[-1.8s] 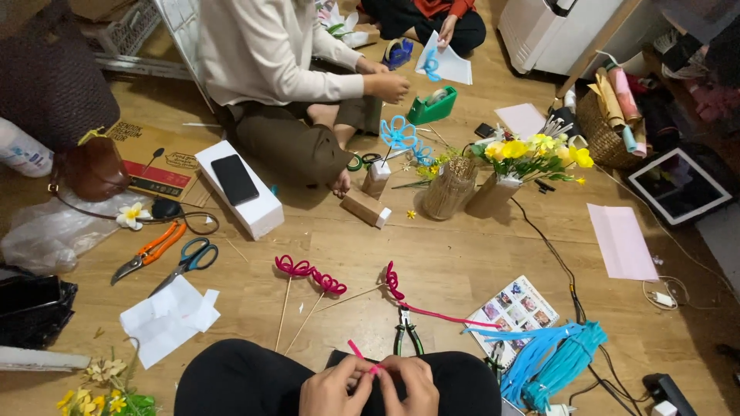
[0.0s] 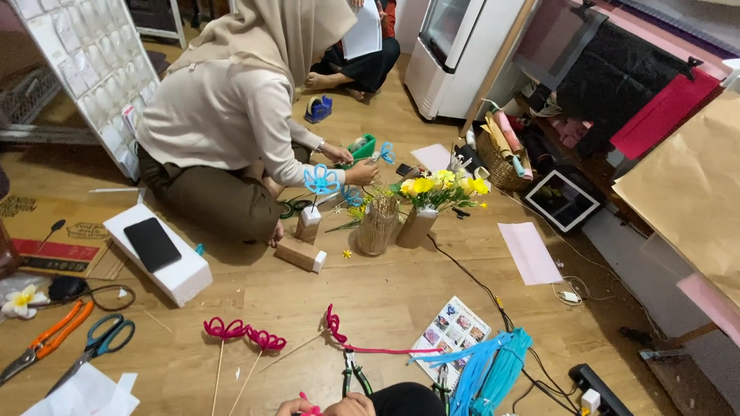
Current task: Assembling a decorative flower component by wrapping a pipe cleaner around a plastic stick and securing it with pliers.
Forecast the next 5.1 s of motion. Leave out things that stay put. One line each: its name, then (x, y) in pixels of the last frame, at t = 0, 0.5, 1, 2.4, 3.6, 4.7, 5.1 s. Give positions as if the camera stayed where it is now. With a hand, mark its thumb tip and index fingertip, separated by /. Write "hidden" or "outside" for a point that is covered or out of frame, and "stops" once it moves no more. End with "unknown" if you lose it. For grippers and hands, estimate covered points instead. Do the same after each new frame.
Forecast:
bright pink pipe cleaner piece: (310, 408) outside outside outside outside (303, 406) (303, 407)
right hand: (322, 403)/outside outside outside outside outside (311, 415)/(309, 413) (310, 415)/(308, 413)

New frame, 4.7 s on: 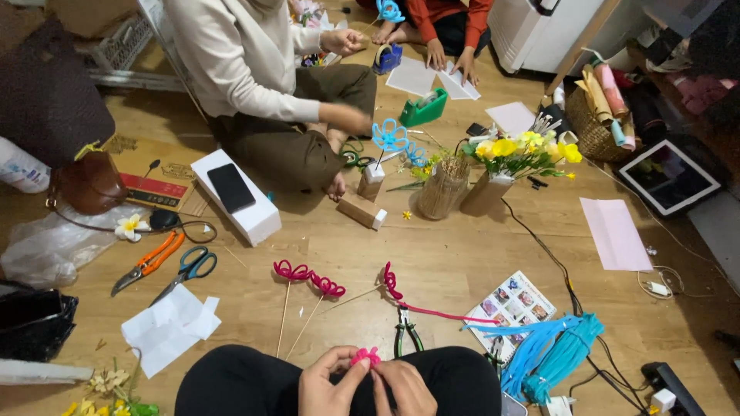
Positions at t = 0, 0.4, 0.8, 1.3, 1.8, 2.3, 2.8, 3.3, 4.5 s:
left hand: (367, 361)/(365, 359) (366, 360)/(365, 360) (364, 361)/(365, 357) (370, 363)/(372, 356) (374, 361)/(375, 356) (372, 365)/(374, 360) (376, 357)/(380, 356) (372, 361)/(377, 359) (381, 360)/(380, 345)
right hand: (374, 368)/(373, 365) (374, 367)/(372, 365) (369, 368)/(370, 368) (376, 365)/(375, 368) (384, 364)/(383, 358) (395, 358)/(386, 364) (387, 357)/(379, 349) (381, 354)/(382, 358) (389, 346)/(386, 353)

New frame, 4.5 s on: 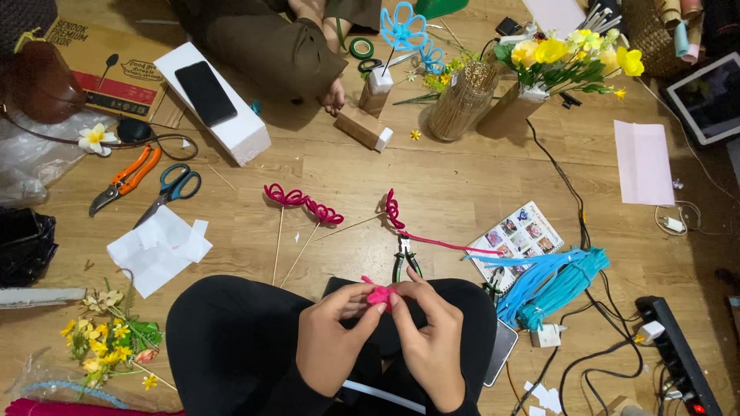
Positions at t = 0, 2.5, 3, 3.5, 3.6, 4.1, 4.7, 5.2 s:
bright pink pipe cleaner piece: (379, 296) (334, 287) (337, 305) (363, 349) (358, 345) (357, 318) (335, 240) (337, 231)
green and black pliers: (406, 257) (406, 257) (406, 257) (406, 257) (406, 257) (406, 257) (386, 244) (365, 257)
left hand: (381, 304)/(381, 288) (340, 299)/(340, 288) (350, 308)/(352, 299) unknown

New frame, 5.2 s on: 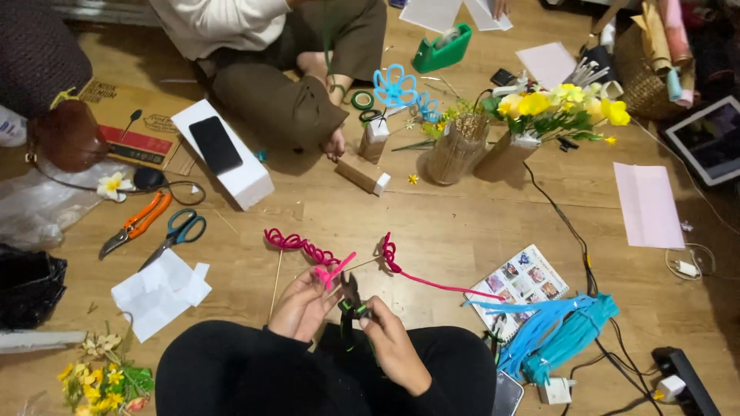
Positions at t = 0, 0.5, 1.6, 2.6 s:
bright pink pipe cleaner piece: (326, 276) (341, 286) (338, 298) (351, 323)
green and black pliers: (350, 305) (361, 312) (358, 324) (397, 302)
left hand: (326, 284)/(323, 271) (338, 292)/(337, 280) (336, 301)/(336, 293) (355, 322)/(349, 312)
right hand: (362, 315)/(365, 323) (368, 329)/(370, 332) (358, 344)/(361, 344) (362, 323)/(361, 319)

